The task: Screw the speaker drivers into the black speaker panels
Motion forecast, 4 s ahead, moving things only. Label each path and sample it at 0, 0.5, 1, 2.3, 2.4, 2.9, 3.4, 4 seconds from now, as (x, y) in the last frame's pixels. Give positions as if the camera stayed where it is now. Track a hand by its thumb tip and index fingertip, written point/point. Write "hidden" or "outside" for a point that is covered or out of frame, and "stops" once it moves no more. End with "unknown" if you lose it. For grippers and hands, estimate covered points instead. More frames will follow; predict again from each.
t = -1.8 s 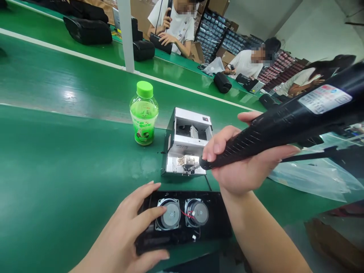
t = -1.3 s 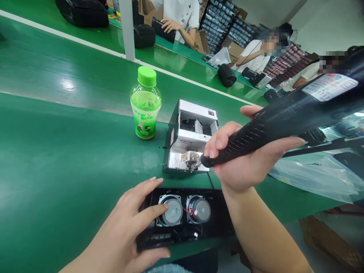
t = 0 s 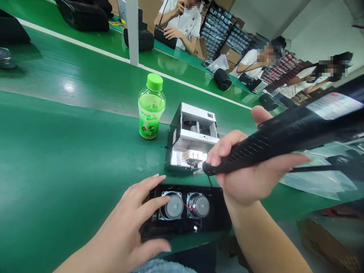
black electric screwdriver: (290, 132) (303, 207) (255, 177) (244, 179) (242, 178) (257, 195) (270, 166) (286, 130)
left hand: (169, 239)/(169, 200) (166, 213)/(172, 196) (166, 216)/(174, 201) (165, 218)/(173, 207) (166, 218)/(174, 206) (165, 215)/(173, 200) stops

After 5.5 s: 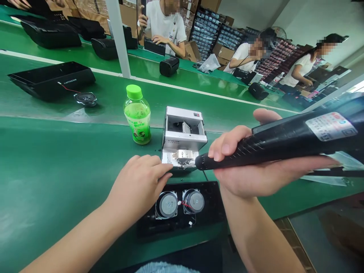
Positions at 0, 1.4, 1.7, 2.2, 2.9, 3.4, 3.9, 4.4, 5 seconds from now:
black electric screwdriver: (287, 140) (238, 156) (257, 153) (294, 152) (310, 141) (287, 145) (286, 153) (297, 153) (287, 151)
black speaker panel with two drivers: (180, 208) hidden (167, 233) stops

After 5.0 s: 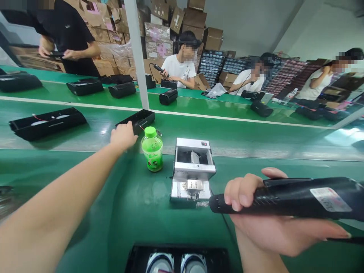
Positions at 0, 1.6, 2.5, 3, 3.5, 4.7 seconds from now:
black electric screwdriver: (296, 198) (279, 199) (285, 217) (272, 226) (226, 235) (145, 151)
left hand: (140, 133)/(135, 126) (99, 220)/(110, 192) (177, 194)/(179, 194) (178, 197)/(180, 197) (179, 197)/(180, 199) (181, 195)/(185, 196)
right hand: outside/(272, 172) outside/(271, 179) (359, 261)/(258, 184) (349, 267)/(268, 192) unknown

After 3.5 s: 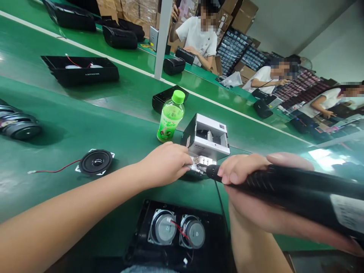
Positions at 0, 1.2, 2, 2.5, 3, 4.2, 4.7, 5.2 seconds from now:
black electric screwdriver: (296, 191) (178, 109) (296, 158) (305, 172) (303, 175) (296, 174) (294, 176) outside
left hand: (187, 168)/(187, 170) (190, 167)/(192, 168) (195, 169)/(192, 171) (194, 171)/(192, 177) (197, 165)/(194, 170) (189, 169)/(192, 178) (210, 180)/(214, 184) (220, 226)/(212, 217)
right hand: outside/(275, 156) (169, 94)/(174, 113) (351, 157)/(271, 142) (349, 179)/(285, 156) (339, 182)/(279, 157) (326, 178)/(276, 157) (328, 177)/(275, 156) unknown

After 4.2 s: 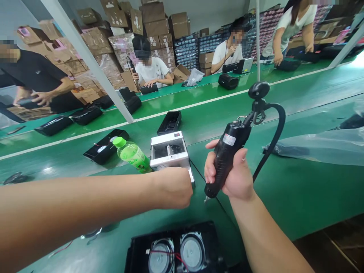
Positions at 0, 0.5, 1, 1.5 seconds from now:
black electric screwdriver: (226, 155) (227, 157) (282, 187) hidden
left hand: (169, 190)/(168, 200) (181, 194)/(180, 198) (172, 245)/(173, 237) outside

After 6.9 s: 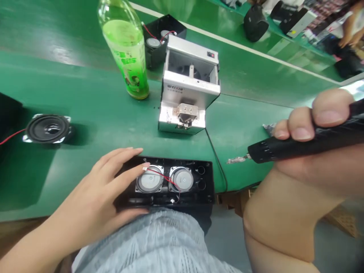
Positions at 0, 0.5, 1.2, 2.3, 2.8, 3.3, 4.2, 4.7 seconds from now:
black electric screwdriver: hidden hidden hidden hidden (218, 162) (184, 163) (191, 176) hidden
black speaker panel with two drivers: (166, 182) (173, 165) (183, 171) (184, 166) (188, 165) (191, 165) (193, 163) (194, 159)
left hand: (141, 199)/(151, 166) (143, 176)/(149, 153) (145, 166)/(158, 152) (151, 170)/(158, 158) (154, 170)/(159, 159) (154, 171)/(159, 159) (153, 171)/(159, 160) (154, 172)/(158, 163)

